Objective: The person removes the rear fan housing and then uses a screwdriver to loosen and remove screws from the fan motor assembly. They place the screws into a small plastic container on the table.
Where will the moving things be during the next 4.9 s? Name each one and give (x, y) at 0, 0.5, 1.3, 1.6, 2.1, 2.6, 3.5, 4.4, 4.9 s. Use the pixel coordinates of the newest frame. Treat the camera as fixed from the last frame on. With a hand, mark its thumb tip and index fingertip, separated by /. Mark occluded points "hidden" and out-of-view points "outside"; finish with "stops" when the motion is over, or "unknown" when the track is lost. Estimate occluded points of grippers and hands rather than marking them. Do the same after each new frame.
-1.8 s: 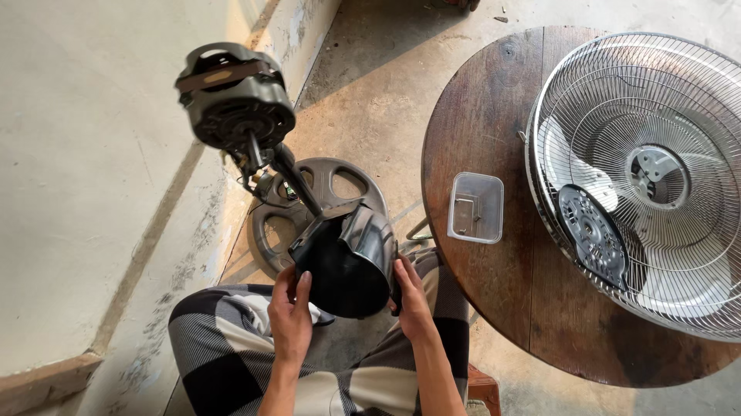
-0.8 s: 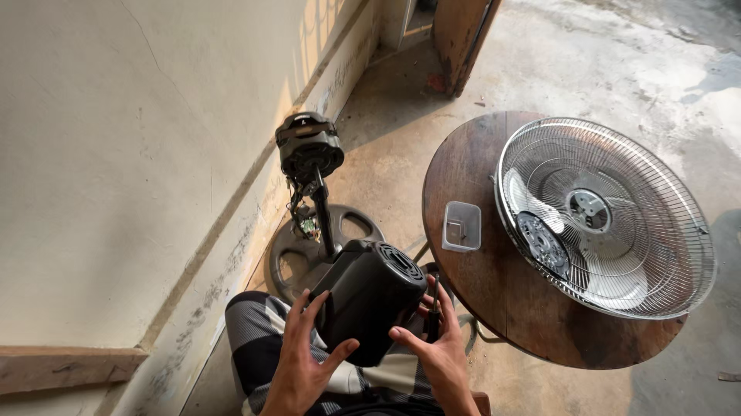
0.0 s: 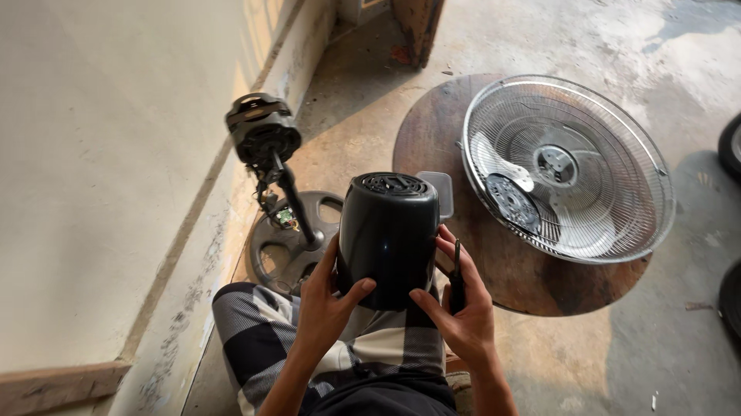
black plastic rear motor housing: (389, 239) (498, 214) (579, 199) (572, 194) (569, 176) stops
black-handled screwdriver: (456, 281) (557, 283) (596, 254) (595, 253) (581, 261) (561, 256) (447, 238) (344, 161) (334, 135)
gray metal fan motor: (263, 128) (263, 128) (263, 128) (263, 128) (263, 128) (263, 128) (263, 128) (283, 129) (285, 127)
left hand: (374, 282)/(340, 233) (487, 246)/(463, 185) (592, 196)/(595, 161) (588, 199)/(598, 160) (523, 240)/(519, 205) (518, 228)/(515, 208) (375, 212)/(363, 197) (273, 111)/(272, 98) (272, 107)/(284, 101)
right hand: (415, 293)/(439, 239) (518, 276)/(557, 241) (573, 244)/(591, 226) (578, 240)/(598, 226) (562, 252)/(586, 236) (546, 249)/(563, 231) (448, 252)/(449, 222) (341, 171)/(334, 143) (331, 142)/(322, 120)

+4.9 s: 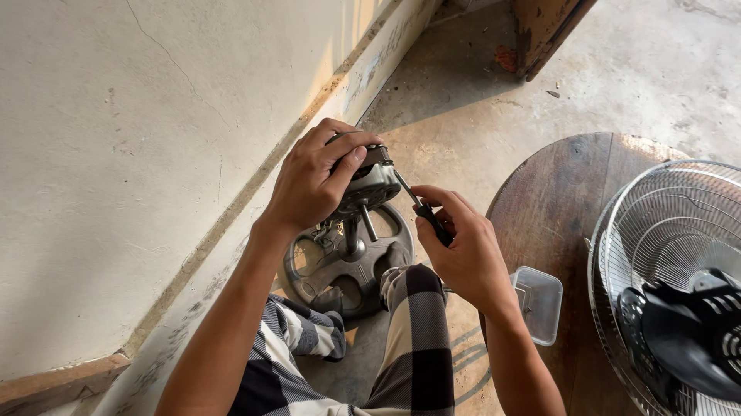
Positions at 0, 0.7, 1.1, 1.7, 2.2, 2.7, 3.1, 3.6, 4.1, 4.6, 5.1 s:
black-handled screwdriver: (425, 211) (425, 208) (431, 207) (436, 216) (427, 220) (410, 223) (399, 229) (345, 247) (295, 237) (300, 227) (299, 226)
gray metal fan motor: (362, 173) (364, 176) (364, 175) (353, 165) (350, 168) (346, 169) (345, 171) (345, 171) (335, 169) stops
left hand: (356, 151)/(374, 143) (383, 137)/(382, 141) (401, 170)/(388, 150) (354, 207)/(358, 151) (351, 220)/(312, 163) (312, 195)/(282, 173) (363, 261)/(339, 242) (340, 274)/(334, 252) (291, 250)/(285, 238) (292, 239)/(288, 229) (291, 236)/(290, 228)
right hand: (418, 219)/(415, 186) (420, 220)/(414, 188) (426, 221)/(420, 190) (428, 224)/(431, 179) (418, 227)/(423, 188) (406, 234)/(414, 212) (394, 238)/(403, 219) (400, 226)/(384, 213) (374, 193)/(367, 177) (381, 196)/(374, 178) (382, 198)/(374, 176)

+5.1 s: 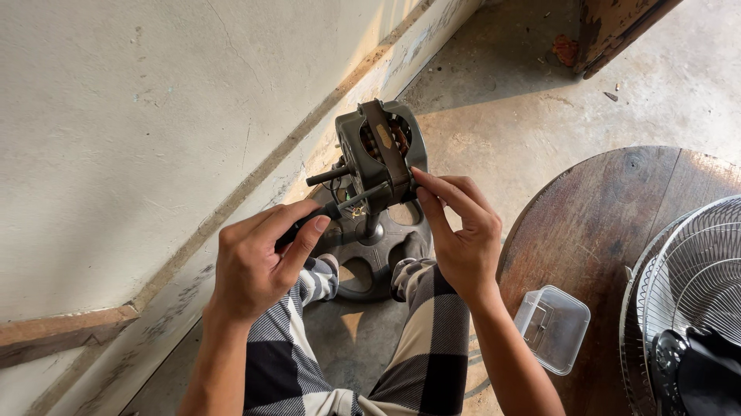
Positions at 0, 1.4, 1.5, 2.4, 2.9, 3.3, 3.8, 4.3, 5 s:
black-handled screwdriver: (329, 211) (334, 206) (335, 207) (330, 212) (317, 210) (317, 203) (318, 196) stops
left hand: (319, 221)/(318, 211) (335, 224)/(330, 208) (334, 221)/(332, 206) (328, 229)/(319, 214) (326, 233)/(311, 210) (324, 226)/(314, 195) (327, 218)/(318, 186) (333, 221)/(317, 187) (328, 214)/(325, 180)
right hand: (421, 195)/(418, 169) (425, 197)/(422, 165) (423, 198)/(424, 164) (414, 203)/(420, 175) (407, 210)/(414, 184) stops

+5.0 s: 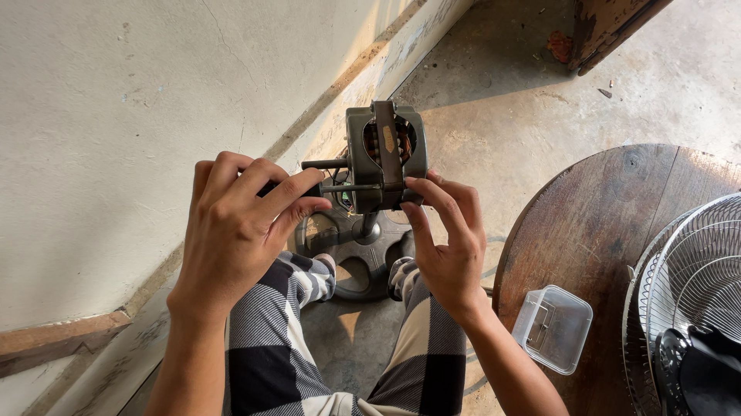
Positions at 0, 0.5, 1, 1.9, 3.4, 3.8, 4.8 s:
left hand: (324, 211)/(321, 177) (339, 219)/(316, 182) (331, 216)/(313, 181) (328, 216)/(315, 188) (348, 223)/(323, 176) (337, 210)/(329, 186) (331, 202)/(317, 198)

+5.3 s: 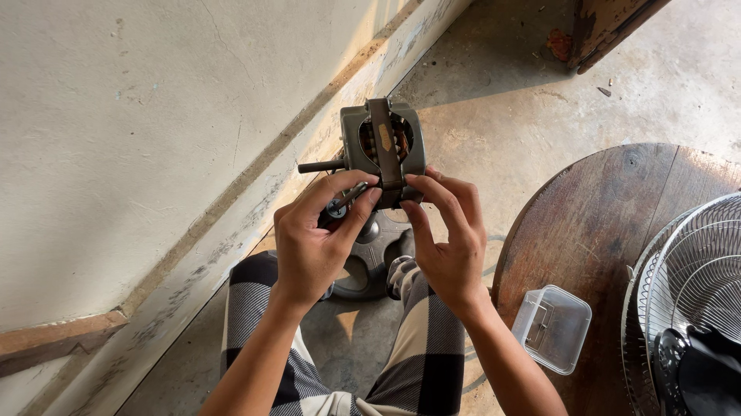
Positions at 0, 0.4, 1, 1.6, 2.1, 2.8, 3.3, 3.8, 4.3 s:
black-handled screwdriver: (339, 206) (339, 210) (343, 212) (343, 209) (331, 206) (337, 197) (334, 194) (329, 192) (337, 192)
left hand: (373, 198)/(369, 180) (372, 200)/(372, 183) (375, 201)/(371, 178) (373, 203)/(373, 177) (358, 209)/(338, 191) (337, 206)/(326, 202) (337, 208)/(329, 185) stops

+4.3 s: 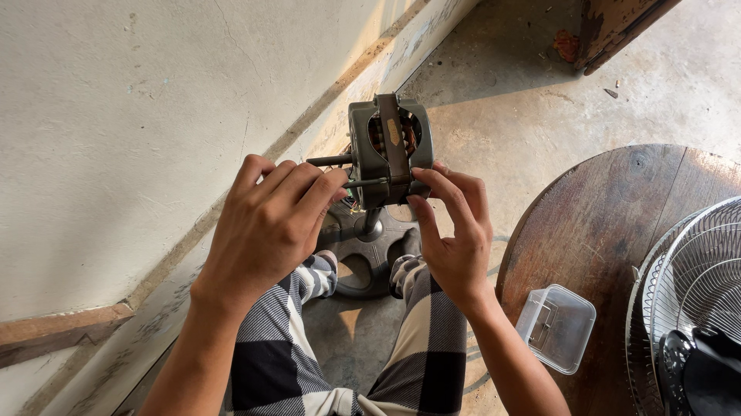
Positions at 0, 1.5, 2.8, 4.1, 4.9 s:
black-handled screwdriver: (343, 186) (330, 189) (337, 187) (319, 181) (319, 181)
left hand: (340, 198)/(338, 183) (345, 208)/(332, 179) (343, 200)/(339, 178) (350, 195)/(340, 178) (355, 192)/(342, 187)

